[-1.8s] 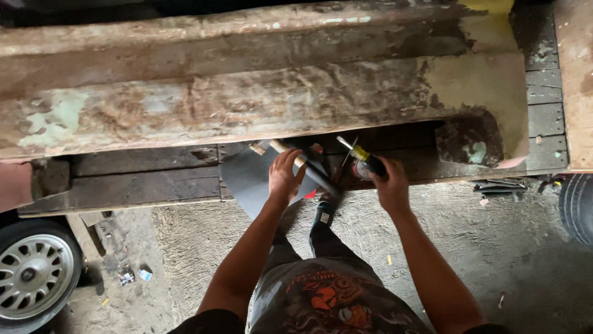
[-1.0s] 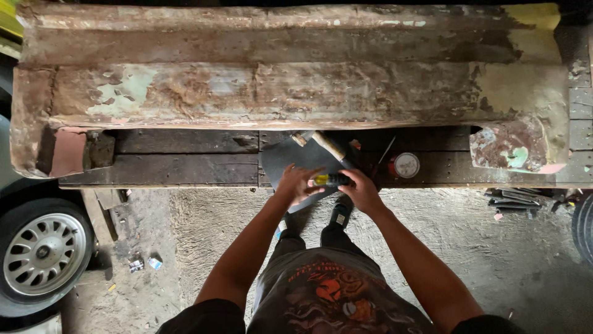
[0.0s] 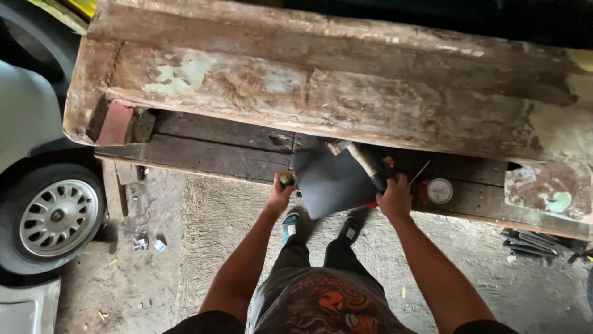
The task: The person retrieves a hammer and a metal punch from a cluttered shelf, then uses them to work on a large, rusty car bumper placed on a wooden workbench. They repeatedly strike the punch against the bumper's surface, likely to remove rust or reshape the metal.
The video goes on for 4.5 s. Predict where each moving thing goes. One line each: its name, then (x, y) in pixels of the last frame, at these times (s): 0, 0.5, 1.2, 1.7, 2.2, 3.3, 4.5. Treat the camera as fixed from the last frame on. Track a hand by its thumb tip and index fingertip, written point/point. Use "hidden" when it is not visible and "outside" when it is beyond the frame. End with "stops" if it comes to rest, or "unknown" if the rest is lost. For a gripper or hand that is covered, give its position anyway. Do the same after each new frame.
hammer with black grip: (365, 164) (363, 176) (382, 208) (389, 215) (430, 213) (467, 211) (589, 273)
black and yellow screwdriver-style punch: (286, 179) (285, 173) (285, 174) (312, 173) (366, 169) (408, 160) (532, 197)
left hand: (299, 180)/(292, 165) (300, 174)/(296, 159) (294, 179)/(287, 162) (321, 178)/(316, 160) (374, 175)/(368, 155) (410, 169)/(407, 148) (529, 208)/(540, 190)
right hand: (373, 189)/(385, 172) (356, 198)/(361, 193) (372, 228)/(376, 228) (380, 240)/(385, 228) (419, 245)/(429, 234) (451, 237)/(459, 223) (561, 293)/(569, 283)

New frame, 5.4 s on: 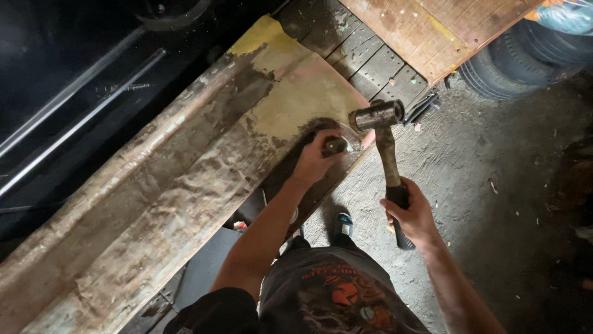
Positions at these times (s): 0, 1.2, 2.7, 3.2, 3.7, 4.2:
hammer with black grip: (390, 167) (394, 162) (376, 182) (372, 169) (400, 161) (375, 169)
right hand: (382, 202)/(390, 183) (399, 203)/(408, 180) (396, 221)/(393, 184) (381, 210)/(390, 177) (387, 175)/(386, 178) (367, 179)/(372, 183)

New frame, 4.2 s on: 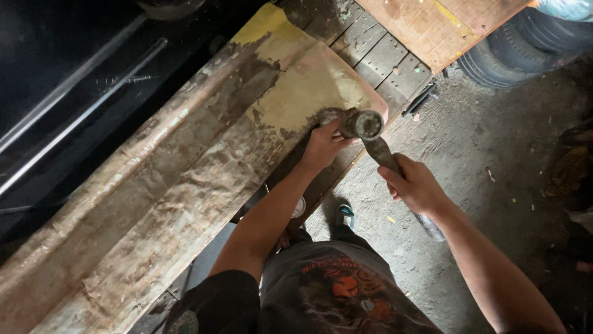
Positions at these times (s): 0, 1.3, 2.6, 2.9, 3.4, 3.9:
hammer with black grip: (385, 158) (394, 150) (369, 190) (363, 194) (367, 194) (359, 203)
black and yellow screwdriver-style punch: (341, 133) (352, 147) (346, 150) (341, 153) stops
left hand: (355, 140)/(353, 125) (355, 158)/(355, 136) (339, 164)/(347, 146) (341, 169)/(346, 145) (344, 170)/(348, 145) (339, 161)/(349, 145)
right hand: (378, 167)/(382, 172) (393, 173)/(400, 171) (371, 206)/(378, 197) (367, 211)/(375, 204) (367, 211)/(377, 205) (362, 217)/(366, 213)

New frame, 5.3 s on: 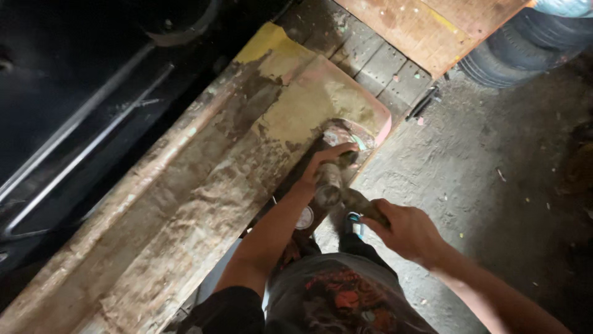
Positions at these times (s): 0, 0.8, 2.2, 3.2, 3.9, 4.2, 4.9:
hammer with black grip: (361, 204) (369, 205) (371, 209) (364, 200) (372, 205) (381, 190) (351, 175)
black and yellow screwdriver-style punch: (348, 158) (356, 163) (349, 159) (350, 156) (353, 159) (336, 155) (291, 197)
left hand: (323, 187)/(340, 165) (350, 169)/(354, 170) (347, 173)/(353, 148) (326, 184)/(352, 152) (352, 176)/(356, 152) (343, 160)/(341, 143) (303, 201)/(286, 188)
right hand: (362, 218)/(370, 208) (372, 224)/(380, 215) (372, 223)/(377, 212) (367, 218)/(373, 209) (375, 221)/(381, 210) (382, 208)/(388, 201) (362, 188)/(366, 177)

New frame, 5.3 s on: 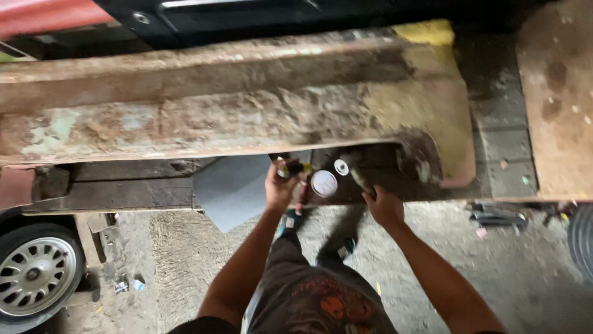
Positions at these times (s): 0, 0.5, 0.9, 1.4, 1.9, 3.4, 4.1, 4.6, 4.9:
hammer with black grip: (360, 180) (348, 167) (352, 176) (357, 176) (362, 177) stops
black and yellow screwdriver-style punch: (295, 169) (300, 170) (307, 172) (367, 178) (386, 191) (432, 182) (401, 189) (377, 209) (378, 203)
left hand: (302, 173)/(290, 158) (305, 176)/(297, 161) (311, 181)/(309, 163) (361, 189)/(372, 170) (371, 156)/(386, 136) (373, 158)/(392, 135) (378, 150)/(392, 130) stops
right hand: (359, 190)/(372, 179) (345, 173)/(355, 163) (349, 184)/(360, 168) (365, 186)/(379, 170) (379, 190)/(381, 182) (447, 180)/(433, 188) (380, 204)/(388, 214) (374, 202)/(381, 207) (374, 197)/(380, 202)

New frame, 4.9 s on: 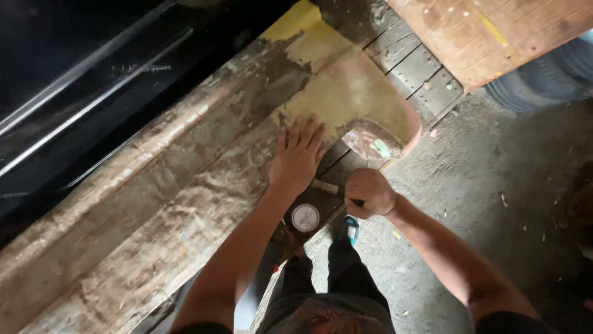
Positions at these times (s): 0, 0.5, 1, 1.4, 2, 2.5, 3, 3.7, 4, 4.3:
black and yellow screwdriver-style punch: (358, 200) (358, 195) (391, 179) (396, 157) (392, 159) (365, 176) (364, 195) stops
right hand: (351, 198)/(359, 199) (349, 195)/(358, 197) (375, 182)/(382, 185) (407, 151)/(400, 157) (396, 160)/(388, 166) (354, 208)/(366, 208) (352, 198)/(364, 198) (350, 197)/(362, 197) (352, 198)/(360, 195) (354, 202)/(365, 199)

